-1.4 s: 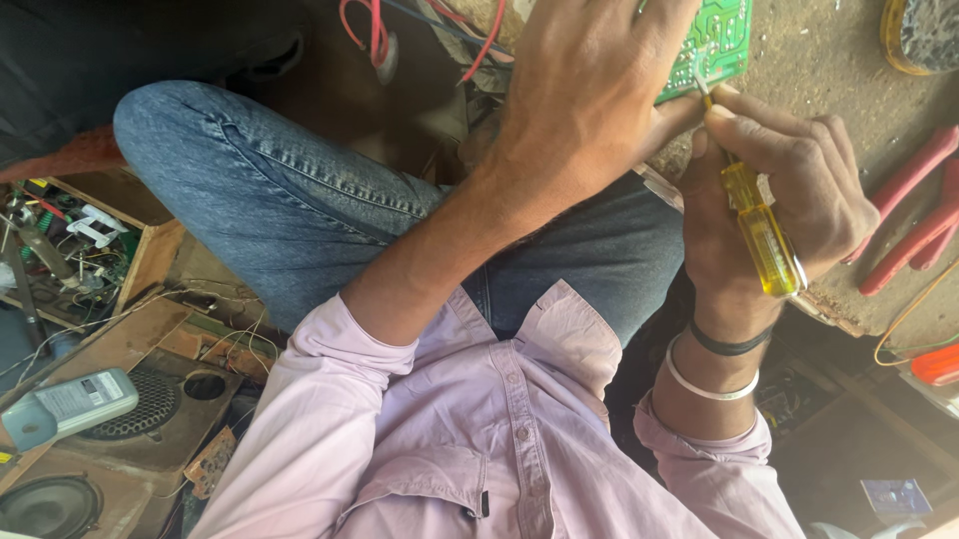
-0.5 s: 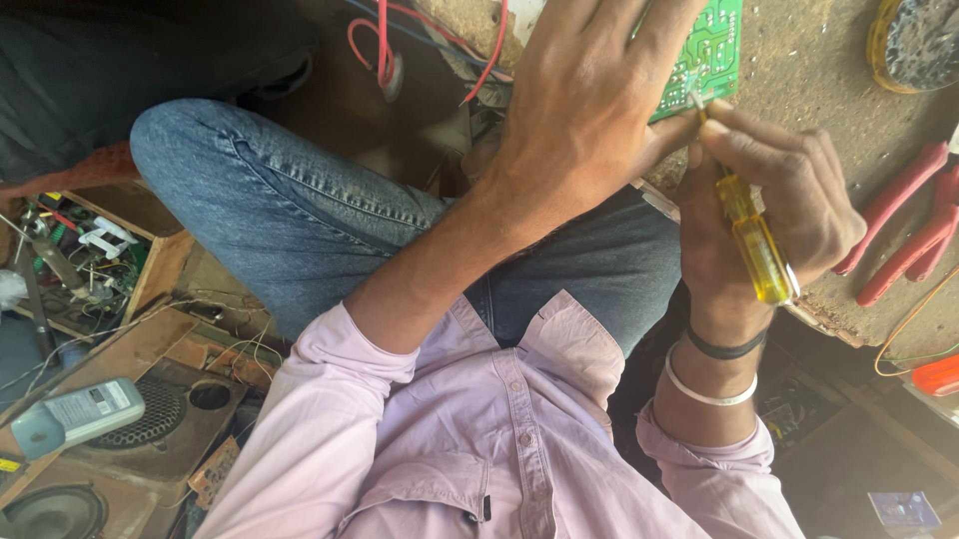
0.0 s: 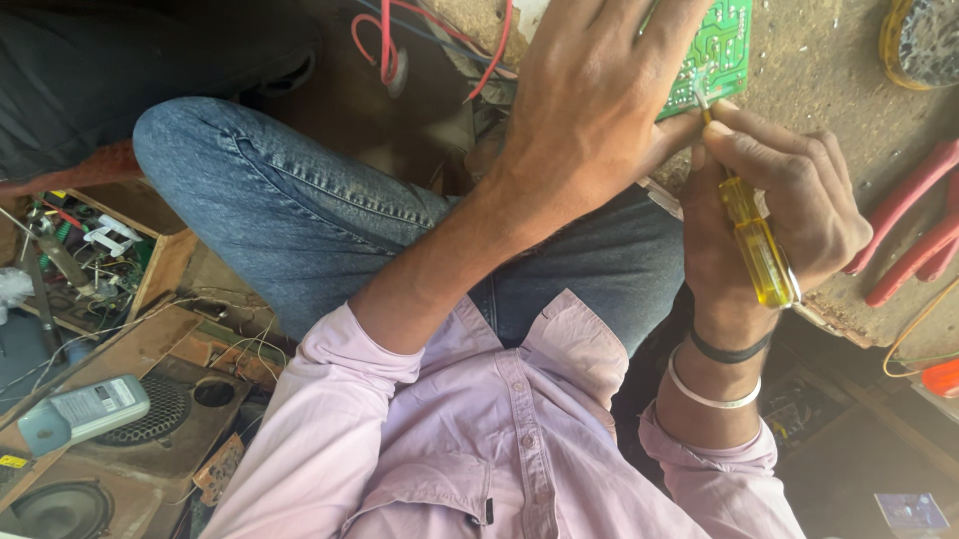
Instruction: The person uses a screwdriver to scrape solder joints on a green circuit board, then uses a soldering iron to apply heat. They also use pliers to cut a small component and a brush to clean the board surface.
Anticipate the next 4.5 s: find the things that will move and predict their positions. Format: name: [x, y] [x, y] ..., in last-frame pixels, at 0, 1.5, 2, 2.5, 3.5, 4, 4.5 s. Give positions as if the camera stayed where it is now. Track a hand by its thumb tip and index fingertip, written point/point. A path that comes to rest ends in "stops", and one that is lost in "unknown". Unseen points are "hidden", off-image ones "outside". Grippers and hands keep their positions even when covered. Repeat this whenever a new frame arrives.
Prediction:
yellow screwdriver: [740, 204] [758, 175] [754, 197] [748, 194] [742, 189] [745, 197] [751, 176]
right hand: [704, 136]/[717, 136] [718, 125]/[732, 122] [724, 127]/[734, 127] [712, 132]/[727, 134] [710, 128]/[721, 121] stops

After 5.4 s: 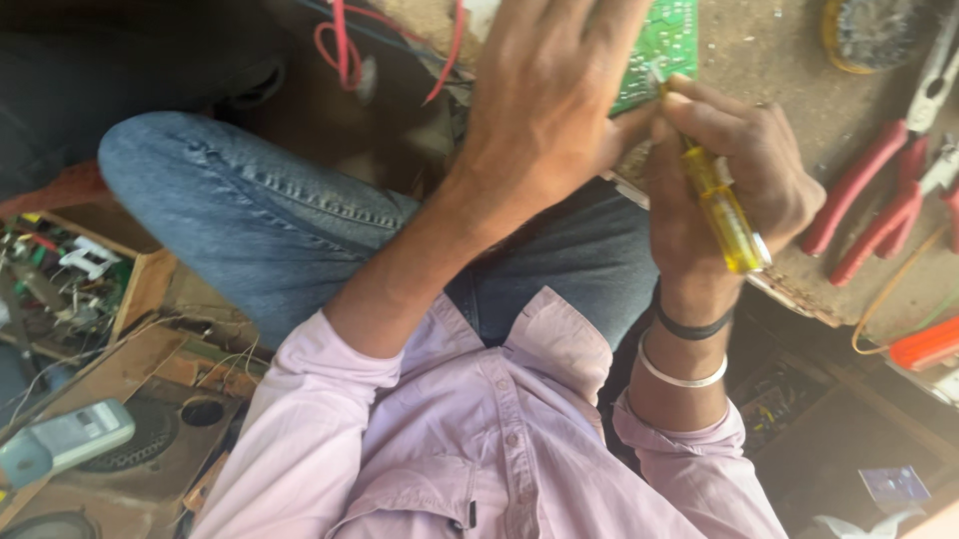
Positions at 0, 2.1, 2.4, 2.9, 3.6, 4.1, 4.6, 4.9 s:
yellow screwdriver: [703, 172] [695, 180] [696, 183] [694, 160] [699, 185] [688, 184] stops

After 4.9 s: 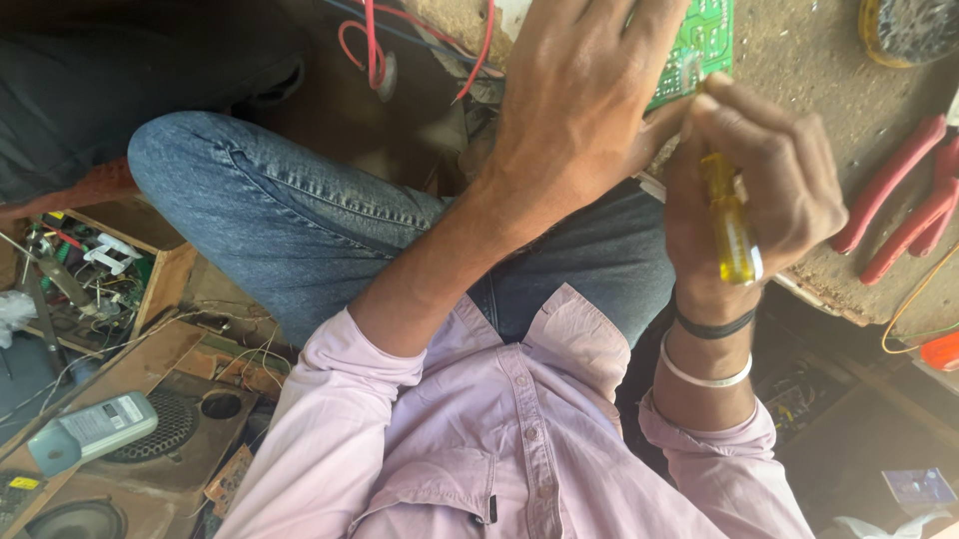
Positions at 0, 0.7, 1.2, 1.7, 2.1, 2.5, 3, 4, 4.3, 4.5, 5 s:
yellow screwdriver: [719, 178] [718, 181] [724, 185] [728, 177] [724, 177] [721, 178] [733, 172] [735, 164] [725, 175] stops
green circuit board: [692, 42] [692, 48] [703, 48] [707, 51] [707, 50] [708, 54] [707, 48] [709, 42] [711, 49] [709, 48] [703, 49]
right hand: [694, 123]/[702, 120] [693, 116]/[704, 110] [696, 104]/[716, 112] [707, 105]/[724, 107] [703, 100]/[720, 108] [708, 103]/[723, 108] [708, 113]/[718, 109] [707, 110]/[722, 104] [717, 103]/[729, 99] [711, 96]/[723, 107] [694, 105]/[709, 113]

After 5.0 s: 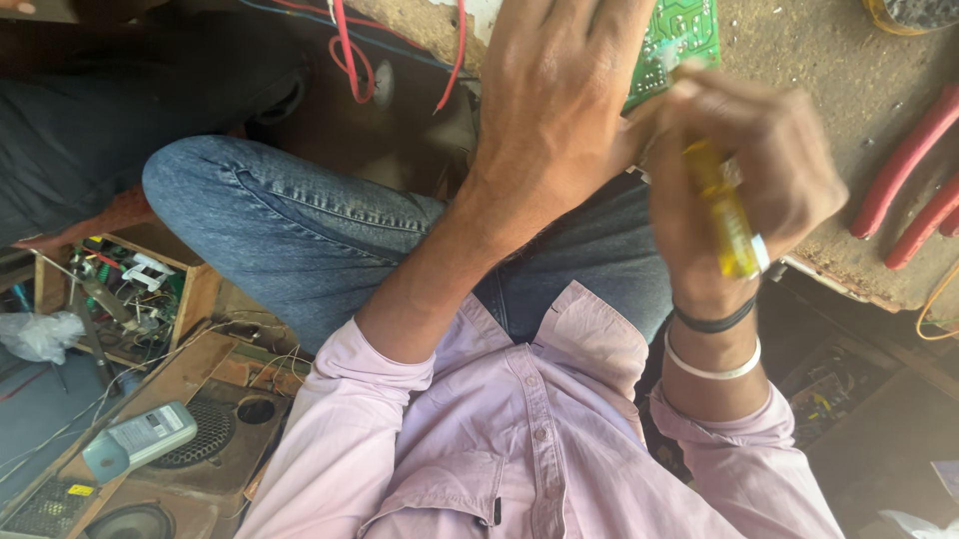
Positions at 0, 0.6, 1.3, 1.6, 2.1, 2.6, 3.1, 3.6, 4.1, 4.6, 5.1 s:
yellow screwdriver: [706, 168] [703, 170] [695, 173] [723, 154] [736, 150] [704, 165] [807, 145] [835, 172] [833, 173] [836, 180] [838, 185]
green circuit board: [673, 40] [677, 38] [681, 40] [669, 37] [672, 39] [674, 36] [657, 34] outside outside outside outside
left hand: [689, 86]/outside [676, 90]/outside [674, 88]/outside [684, 86]/outside [678, 88]/outside [686, 82]/outside [674, 74]/outside [573, 29]/outside [587, 50]/outside [629, 50]/outside [628, 75]/outside
right hand: [668, 100]/[682, 108] [699, 80]/[704, 97] [679, 97]/[685, 105] [690, 103]/[693, 100] [689, 87]/[696, 94] [685, 102]/[689, 102] [758, 73]/[788, 69] [787, 99]/[816, 102] [787, 102]/[816, 97] [796, 106]/[822, 108] [801, 116]/[824, 116]

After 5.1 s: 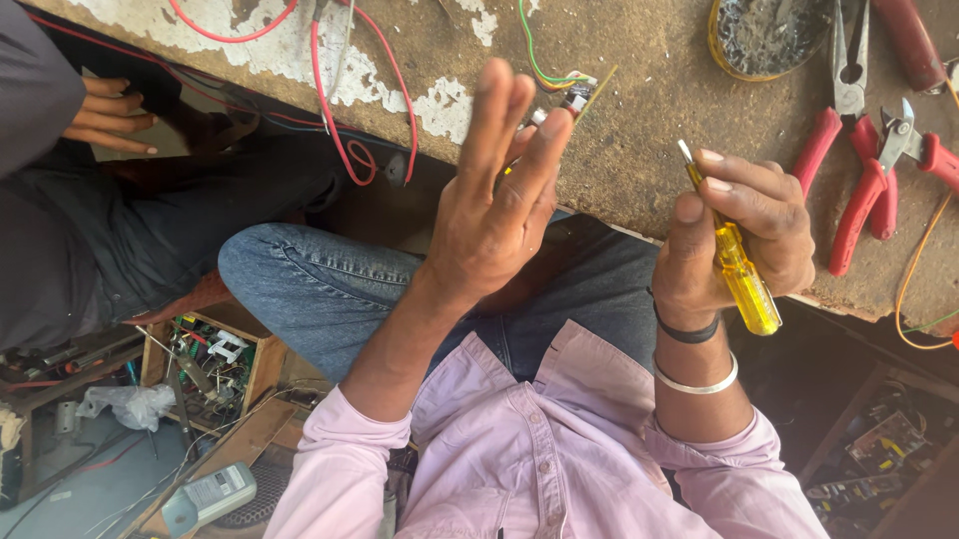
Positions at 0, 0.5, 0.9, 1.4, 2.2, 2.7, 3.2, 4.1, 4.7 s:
yellow screwdriver: [730, 244] [736, 245] [728, 241] [749, 224] [711, 179] [790, 183] [740, 115] [751, 114] [763, 138]
green circuit board: [562, 114] [512, 122] [547, 126] [548, 117] [579, 112] [579, 125] [575, 121] [578, 145] [587, 164]
left hand: [557, 163]/[554, 108] [523, 162]/[485, 97] [541, 160]/[510, 126] [541, 161]/[528, 128] [532, 161]/[499, 45] [576, 193]/[543, 87] [572, 188]/[545, 90] [567, 205]/[557, 102] [572, 205]/[563, 129]
right hand: [685, 191]/[713, 187] [692, 193]/[720, 186] [687, 194]/[714, 183] [713, 180]/[734, 151] [642, 130]/[654, 139] [789, 131]/[746, 103] [737, 142]/[799, 59] [743, 131]/[770, 108] [776, 134]/[762, 130]

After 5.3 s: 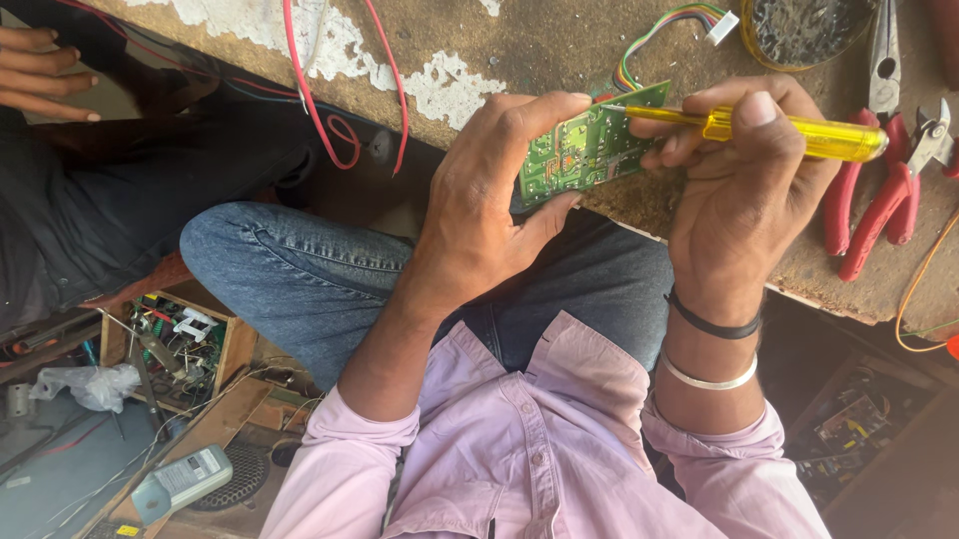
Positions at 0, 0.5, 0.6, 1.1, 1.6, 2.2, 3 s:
yellow screwdriver: [745, 126] [750, 86] [751, 84] [742, 131] [637, 235] [625, 232] [634, 225]
left hand: [573, 200]/[569, 113] [571, 208]/[570, 111] [572, 208]/[572, 111] [570, 208]/[569, 114] [573, 211]/[574, 115] [577, 211]/[579, 118] [577, 211]/[588, 109]
right hand: [770, 98]/[709, 116] [764, 67]/[715, 88] [762, 67]/[709, 97] [741, 121]/[703, 137] [612, 220]/[622, 192] [605, 216]/[613, 192] [606, 208]/[619, 181]

